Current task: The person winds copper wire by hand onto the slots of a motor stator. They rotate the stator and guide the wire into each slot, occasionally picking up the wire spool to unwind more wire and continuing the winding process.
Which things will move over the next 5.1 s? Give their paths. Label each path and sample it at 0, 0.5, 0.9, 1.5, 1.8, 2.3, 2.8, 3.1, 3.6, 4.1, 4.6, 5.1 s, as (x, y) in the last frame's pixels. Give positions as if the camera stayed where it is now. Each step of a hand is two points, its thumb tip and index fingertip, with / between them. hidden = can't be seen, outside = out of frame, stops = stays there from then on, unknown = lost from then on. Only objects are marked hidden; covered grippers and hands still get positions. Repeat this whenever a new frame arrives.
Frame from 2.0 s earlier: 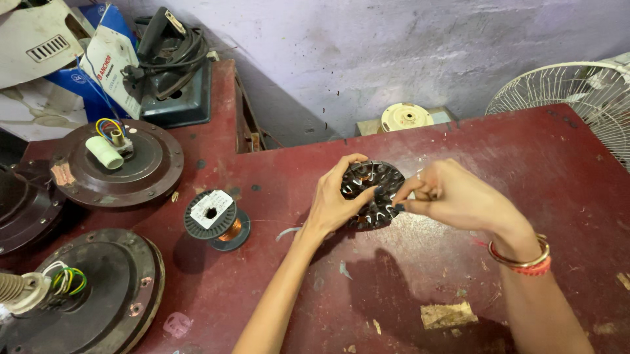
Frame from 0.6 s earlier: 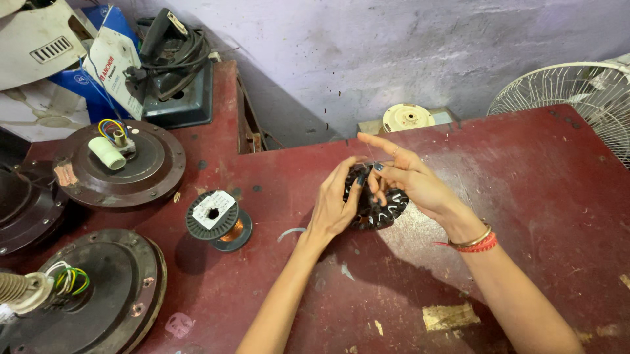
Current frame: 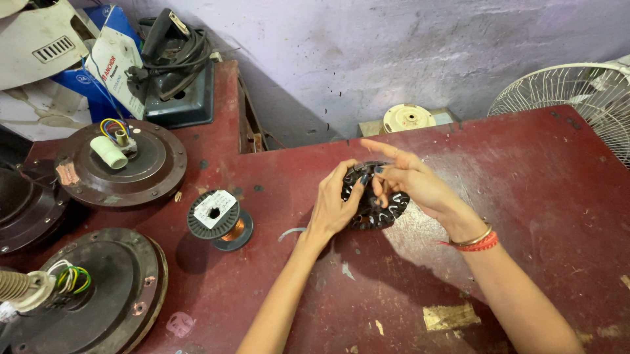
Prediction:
left hand: (360, 180)/(356, 164) (363, 180)/(361, 175) (362, 183)/(363, 175) (362, 182)/(362, 172) (363, 182)/(362, 176) (362, 182)/(363, 175) (363, 182)/(356, 169) (363, 179)/(361, 161) (362, 181)/(373, 169) (368, 180)/(370, 172) (355, 180)/(351, 153) (356, 181)/(350, 146)
right hand: (383, 175)/(362, 144) (390, 171)/(377, 164) (393, 169)/(386, 167) (386, 175)/(383, 169) (384, 188)/(378, 182) (376, 214)/(373, 211) (371, 225)/(367, 226) (371, 221)/(361, 220) (374, 215)/(361, 212) (382, 215)/(382, 219) (385, 191)/(379, 202) (377, 162)/(360, 149)

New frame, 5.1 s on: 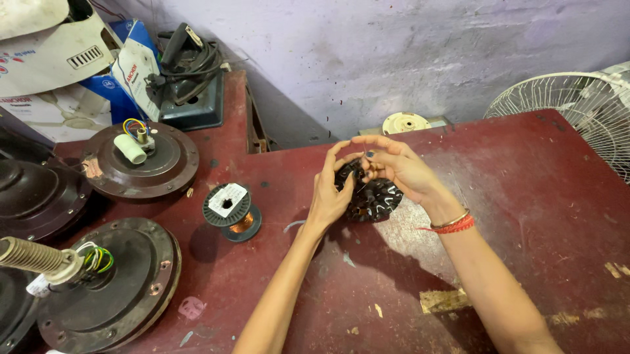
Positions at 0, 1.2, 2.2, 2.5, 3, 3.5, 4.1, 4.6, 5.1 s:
left hand: (352, 172)/(346, 140) (359, 175)/(348, 157) (362, 183)/(357, 166) (365, 186)/(361, 169) (361, 190)/(359, 168) (359, 191)/(358, 165) (374, 193)/(358, 150) (372, 193)/(359, 151) (366, 194)/(361, 151)
right hand: (371, 155)/(356, 144) (372, 166)/(351, 153) (377, 163)/(365, 156) (386, 154)/(380, 153) (392, 160)/(390, 157) (388, 187)/(381, 185) (384, 210)/(379, 207) (374, 204)/(372, 207) (367, 203)/(362, 206)

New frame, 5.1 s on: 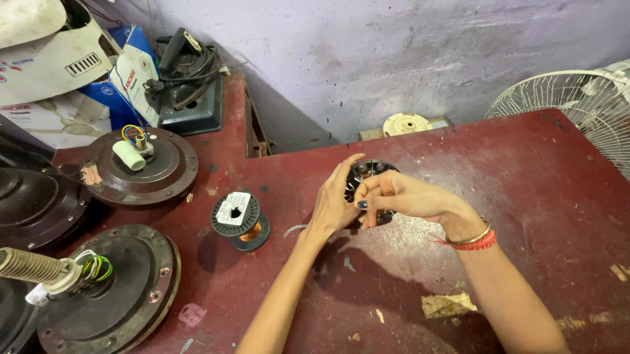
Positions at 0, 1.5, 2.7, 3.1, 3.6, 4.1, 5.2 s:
left hand: (365, 197)/(360, 154) (350, 176)/(360, 157) (354, 175)/(358, 158) (354, 175)/(355, 161) (360, 185)/(358, 174) (361, 187)/(360, 179) (359, 190)/(357, 168)
right hand: (367, 207)/(361, 210) (385, 196)/(373, 202) (378, 158)/(360, 147) (379, 162)/(362, 155) (381, 161)/(379, 167) (380, 167)/(380, 174) (373, 212)/(377, 217)

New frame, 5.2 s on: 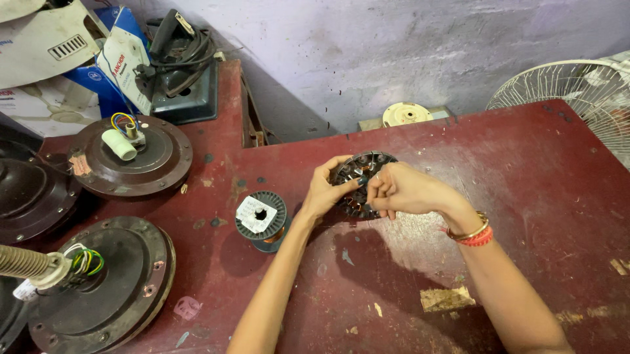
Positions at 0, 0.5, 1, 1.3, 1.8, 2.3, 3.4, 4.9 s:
left hand: (359, 183)/(358, 160) (360, 176)/(354, 148) (352, 169)/(351, 146) (352, 168)/(346, 149) (354, 172)/(352, 154) (354, 169)/(340, 159) (361, 176)/(356, 163) (362, 179)/(350, 155)
right hand: (374, 205)/(377, 211) (373, 211)/(370, 214) (373, 166)/(355, 165) (369, 166)/(352, 153) (366, 168)/(350, 152) (367, 167)/(350, 153) (397, 252)/(357, 240) (387, 156)/(371, 148)

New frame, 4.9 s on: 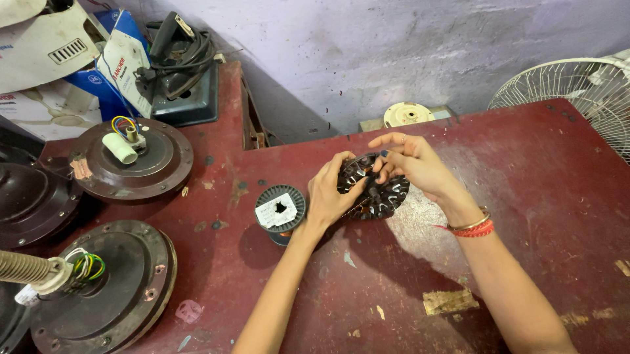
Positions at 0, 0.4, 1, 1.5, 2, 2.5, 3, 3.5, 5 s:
spool of copper wire: (282, 214) (282, 214) (282, 214) (282, 214) (282, 214) (282, 214) (284, 216) (249, 189) (249, 191)
left hand: (363, 180)/(350, 156) (363, 181)/(352, 157) (362, 185)/(361, 166) (364, 186)/(365, 174) (365, 186)/(360, 172) (362, 186)/(357, 163) (286, 256)/(306, 187) (270, 181)/(225, 180) (252, 202)/(265, 165)
right hand: (388, 157)/(372, 149) (386, 158)/(372, 150) (386, 161)/(374, 148) (385, 174)/(373, 157) (383, 176)/(371, 156) (391, 201)/(357, 162) (392, 201)/(352, 156) (404, 211)/(351, 179) (406, 217)/(373, 213)

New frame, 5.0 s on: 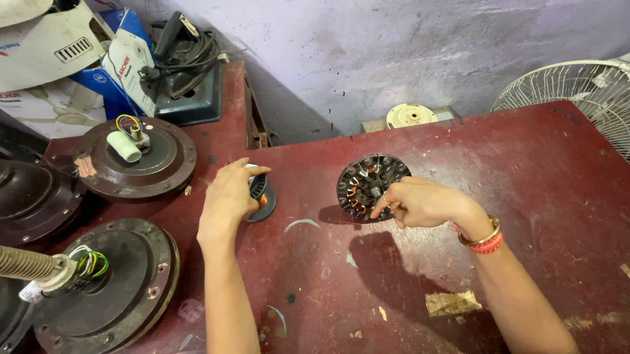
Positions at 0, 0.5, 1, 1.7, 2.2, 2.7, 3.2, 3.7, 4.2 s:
spool of copper wire: (251, 193) (253, 198) (249, 201) (249, 204) (246, 204) (236, 204) stops
left hand: (255, 203)/(267, 167) (258, 209)/(274, 171) (254, 221)/(257, 173) (264, 213)/(228, 166) (257, 220)/(235, 160) (262, 190)/(233, 150) (357, 205)/(381, 186) (365, 204)/(367, 185) (365, 188)/(363, 175)
right hand: (409, 219)/(375, 215) (409, 219)/(371, 216) (410, 219)/(371, 215) (408, 217)/(371, 217) (406, 218)/(369, 215) (410, 217)/(372, 214) (403, 216)/(372, 217) (390, 167)/(379, 167) (409, 144)/(395, 137)

